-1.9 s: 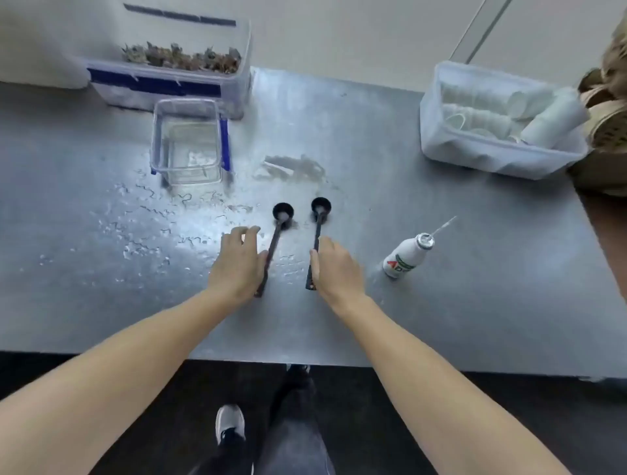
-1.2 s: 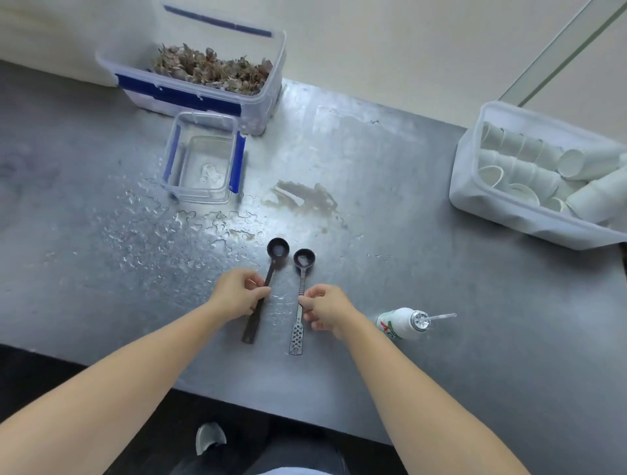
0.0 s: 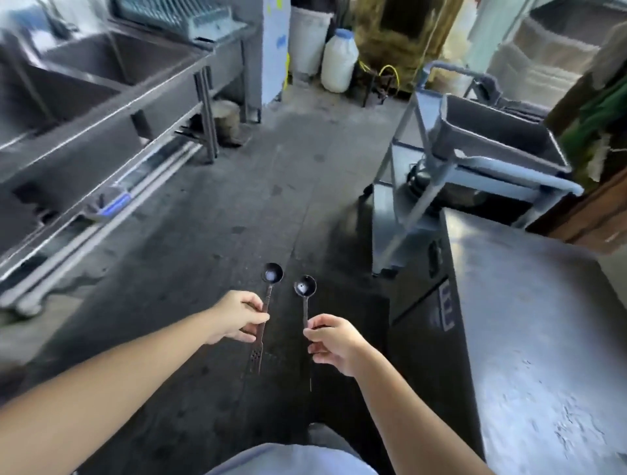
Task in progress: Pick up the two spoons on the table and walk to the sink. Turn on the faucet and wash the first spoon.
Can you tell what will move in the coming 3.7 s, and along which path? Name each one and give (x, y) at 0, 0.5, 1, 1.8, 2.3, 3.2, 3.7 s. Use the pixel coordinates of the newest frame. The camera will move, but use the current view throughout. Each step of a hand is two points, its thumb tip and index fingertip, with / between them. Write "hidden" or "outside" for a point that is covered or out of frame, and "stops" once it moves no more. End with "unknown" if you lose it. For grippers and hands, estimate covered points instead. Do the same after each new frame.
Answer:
dark long-handled measuring spoon: (266, 313) (137, 310) (89, 246) outside outside outside outside
dark long-handled measuring spoon: (307, 328) (164, 287) (101, 201) outside outside outside outside
left hand: (267, 319)/(262, 315) (144, 313)/(133, 313) (93, 244)/(85, 244) outside outside outside outside
right hand: (304, 336)/(307, 332) (180, 298)/(181, 294) (124, 226)/(122, 224) outside outside outside outside

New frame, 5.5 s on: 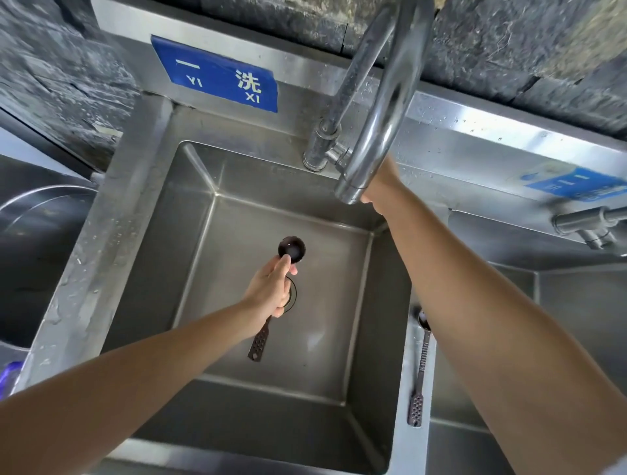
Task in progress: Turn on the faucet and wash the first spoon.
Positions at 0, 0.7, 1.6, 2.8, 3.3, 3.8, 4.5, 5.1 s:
dark long-handled measuring spoon: (275, 297) (280, 310) (350, 269) (361, 272) (370, 282) (360, 260) (402, 228) (381, 185)
left hand: (285, 256)/(293, 274) (293, 265)/(301, 287) (330, 234)/(335, 250) (336, 236)/(338, 247) (328, 247)/(333, 259) (343, 201)/(336, 233) (329, 228)/(335, 240) (322, 248)/(357, 227)
right hand: (361, 160)/(358, 165) (341, 215)/(335, 234) (356, 278)/(354, 323) (356, 287)/(352, 310) (375, 281)/(400, 326) (350, 262)/(375, 317) (391, 233)/(435, 230) (360, 207)/(350, 214)

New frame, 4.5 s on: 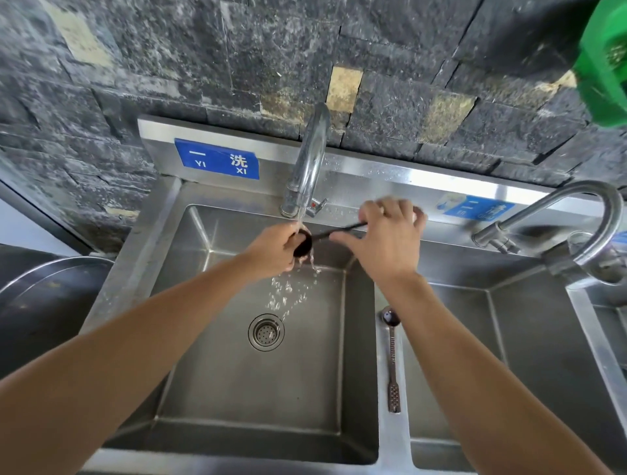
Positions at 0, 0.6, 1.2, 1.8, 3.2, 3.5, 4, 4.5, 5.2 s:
dark long-handled measuring spoon: (345, 229) (327, 203) (328, 191) (332, 201) (289, 242) (282, 253) (264, 262) (249, 253) (310, 237)
left hand: (300, 237)/(305, 246) (296, 250)/(316, 232) (303, 237)/(319, 224) (295, 241)/(316, 223) (263, 265)/(255, 287) (244, 279)/(235, 297) (230, 289)/(214, 306) (210, 270)/(192, 288) (256, 228)/(276, 229)
right hand: (336, 231)/(364, 227) (316, 218)/(311, 225) (315, 215)/(310, 214) (314, 221)/(310, 220) (285, 237)/(283, 237) (302, 232)/(298, 234) (299, 228)/(296, 230) (295, 236)/(295, 235) (366, 243)/(355, 245)

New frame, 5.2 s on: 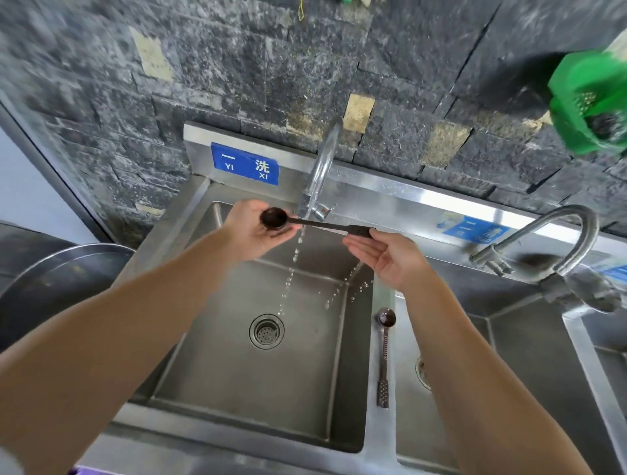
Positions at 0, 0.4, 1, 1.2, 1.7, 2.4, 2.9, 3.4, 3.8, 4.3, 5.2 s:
dark long-handled measuring spoon: (317, 224) (347, 236) (335, 254) (331, 260) (303, 251) (300, 266) (298, 267) (306, 263) (315, 263) (323, 266) (328, 261)
left hand: (272, 210)/(289, 216) (296, 220)/(316, 223) (309, 215)/(320, 218) (309, 207)/(322, 215) (315, 195)/(326, 209) (303, 209)/(318, 217) (300, 210)/(314, 219) (316, 212)/(312, 216) (313, 212)/(318, 212) (315, 215)/(320, 211) (306, 200)/(328, 205)
right hand: (365, 234)/(356, 237) (394, 253)/(383, 252) (365, 293)/(353, 298) (345, 304)/(333, 311) (294, 286)/(285, 287) (291, 304)/(278, 316) (295, 289)/(281, 295) (305, 266)/(315, 299) (314, 267)/(327, 297) (321, 268)/(319, 298) (334, 281)/(328, 298)

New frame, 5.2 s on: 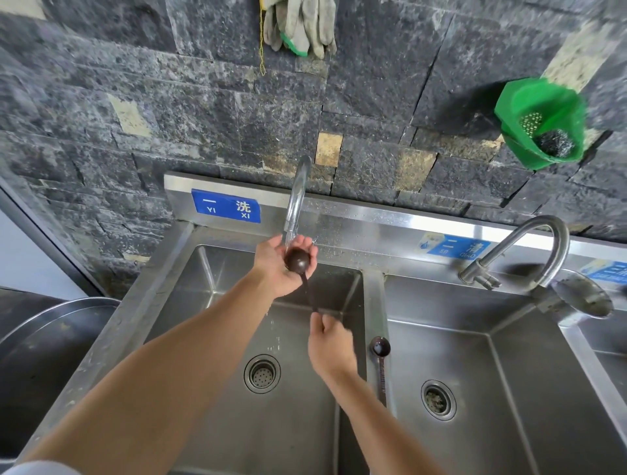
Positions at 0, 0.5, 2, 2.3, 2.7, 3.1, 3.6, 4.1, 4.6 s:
dark long-handled measuring spoon: (311, 296) (297, 304) (306, 275) (309, 291) (305, 302) (295, 303) (293, 312) (294, 309) (294, 296)
left hand: (284, 237)/(306, 240) (285, 231)/(317, 245) (288, 241)/(291, 253) (289, 264)/(295, 273) (307, 258)/(308, 255) (280, 262)/(287, 255) (280, 269)/(286, 265) (282, 266)/(290, 264) (292, 274)/(316, 249)
right hand: (319, 316)/(314, 335) (300, 322)/(304, 339) (320, 303)/(321, 319) (324, 310)/(317, 322) (303, 329)/(288, 335) (299, 326)/(287, 332) (295, 335)/(282, 344) (295, 333)/(283, 340) (289, 307)/(282, 307)

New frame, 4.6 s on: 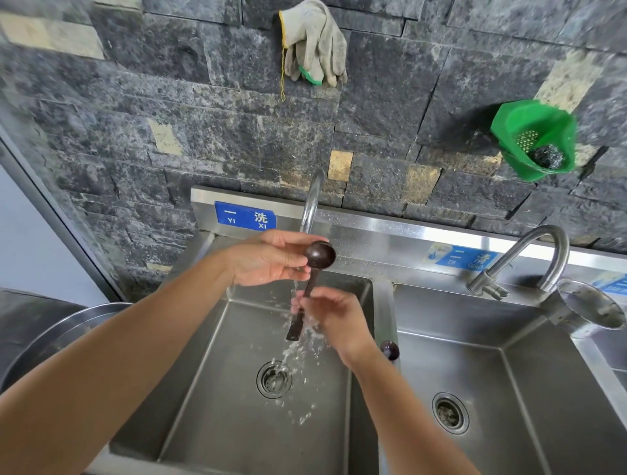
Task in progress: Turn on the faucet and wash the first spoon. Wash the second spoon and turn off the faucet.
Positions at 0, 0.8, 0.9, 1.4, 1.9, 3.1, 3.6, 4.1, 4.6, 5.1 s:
dark long-handled measuring spoon: (308, 291) (263, 302) (240, 306) (146, 326) (124, 342) (126, 336) stops
dark long-handled measuring spoon: (391, 354) (391, 354) (391, 354) (391, 354) (391, 354) (391, 354) (391, 354) (391, 388) (378, 383) (279, 352)
left hand: (307, 268)/(328, 248) (246, 263)/(260, 244) (224, 269)/(239, 251) (151, 316)/(155, 313) (125, 337)/(130, 335) (199, 311)/(203, 315) (323, 316)/(327, 320) (379, 371)/(381, 375) (381, 370)/(378, 369) (281, 338)/(282, 336)
right hand: (303, 300)/(297, 299) (256, 350)/(256, 348) (232, 357)/(234, 353) (127, 363)/(140, 362) (104, 378)/(108, 370) (236, 319)/(235, 315) (386, 348)/(376, 344) (395, 396)/(396, 397) (379, 387)/(380, 379) (278, 362)/(283, 352)

